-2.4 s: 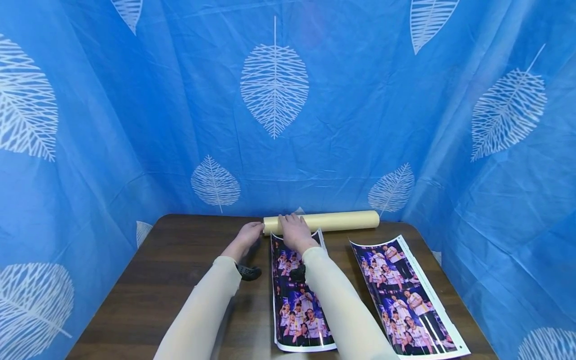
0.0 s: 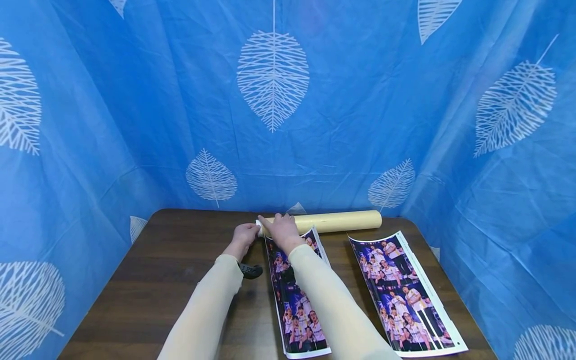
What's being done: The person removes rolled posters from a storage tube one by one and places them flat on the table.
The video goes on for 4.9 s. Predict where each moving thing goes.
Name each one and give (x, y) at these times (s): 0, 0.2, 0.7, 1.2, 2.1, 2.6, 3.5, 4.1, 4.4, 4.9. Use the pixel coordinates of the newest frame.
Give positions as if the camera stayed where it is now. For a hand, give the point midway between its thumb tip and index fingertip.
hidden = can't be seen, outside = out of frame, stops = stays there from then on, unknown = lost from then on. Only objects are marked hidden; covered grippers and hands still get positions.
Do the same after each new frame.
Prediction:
left hand: (261, 227) (258, 228) (257, 228) (256, 228) (252, 228) (249, 229) (240, 228) (237, 228) stops

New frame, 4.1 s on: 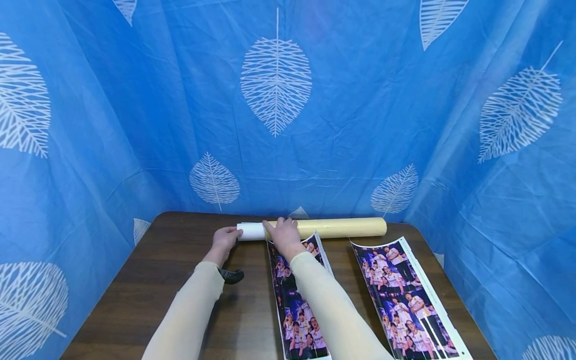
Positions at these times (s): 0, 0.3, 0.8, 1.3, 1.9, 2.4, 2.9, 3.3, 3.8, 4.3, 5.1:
glossy photo poster with white back: (252, 231) (251, 231) (250, 232) (248, 232) (246, 232) (244, 232) (243, 232) (242, 232) (240, 232) stops
left hand: (239, 231) (240, 230) (239, 229) (234, 229) (228, 229) (224, 230) (223, 230) (220, 230) (217, 230) (213, 230) (208, 231)

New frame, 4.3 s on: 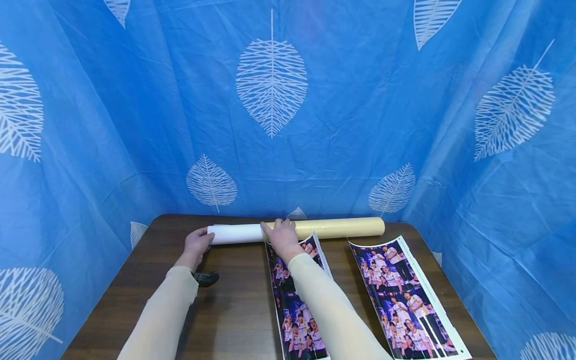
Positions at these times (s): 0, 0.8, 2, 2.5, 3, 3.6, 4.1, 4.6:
glossy photo poster with white back: (236, 234) (234, 234) (231, 235) (229, 235) (227, 236) (224, 235) (218, 237) (215, 237)
left hand: (210, 232) (205, 233) (198, 233) (193, 233) (188, 235) (182, 235) (172, 238) (168, 238)

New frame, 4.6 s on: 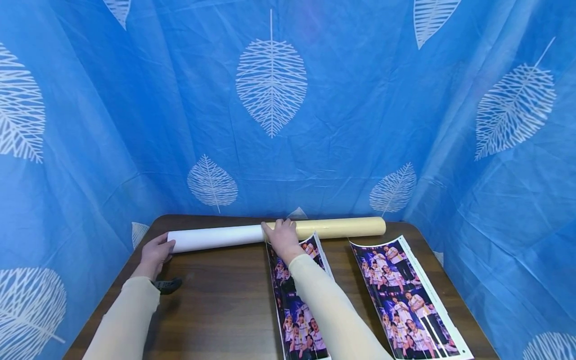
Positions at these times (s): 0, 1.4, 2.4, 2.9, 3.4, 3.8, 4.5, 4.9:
glossy photo poster with white back: (216, 237) (211, 238) (206, 238) (203, 233) (201, 231) (199, 226) (210, 219) (223, 224)
left hand: (169, 238) (157, 239) (153, 237) (147, 232) (141, 228) (140, 223) (149, 212) (161, 215)
right hand: (270, 228) (270, 228) (270, 229) (271, 228) (273, 230) (273, 228) (273, 216) (279, 220)

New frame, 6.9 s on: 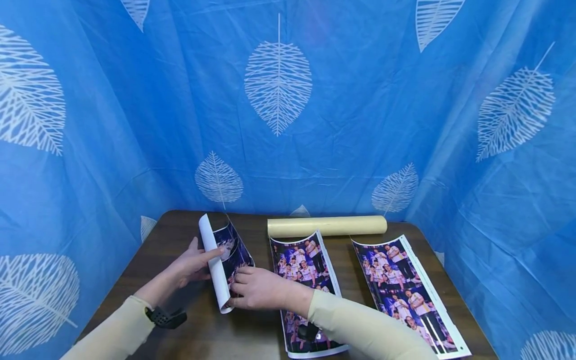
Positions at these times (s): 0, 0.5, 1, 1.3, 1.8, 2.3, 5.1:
glossy photo poster with white back: (227, 258) (226, 255) (222, 237) (227, 241) (210, 255) (206, 279) (207, 286)
left hand: (208, 246) (197, 244) (193, 237) (195, 239) (185, 251) (181, 274) (187, 274)
right hand: (233, 300) (236, 294) (258, 256) (262, 245) (243, 246) (241, 270) (241, 278)

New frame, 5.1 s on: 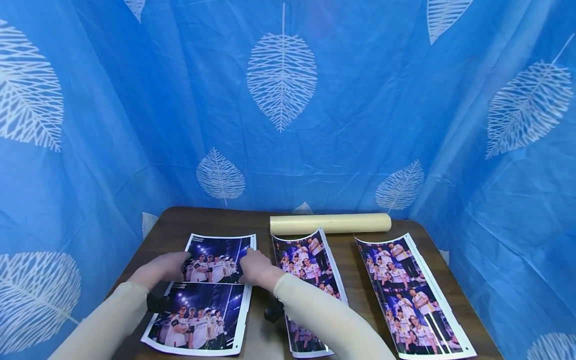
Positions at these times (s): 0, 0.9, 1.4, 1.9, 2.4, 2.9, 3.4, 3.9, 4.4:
right hand: (243, 277) (243, 264) (242, 262) (243, 262) (244, 262) (244, 264) (244, 265) (245, 273) (241, 276)

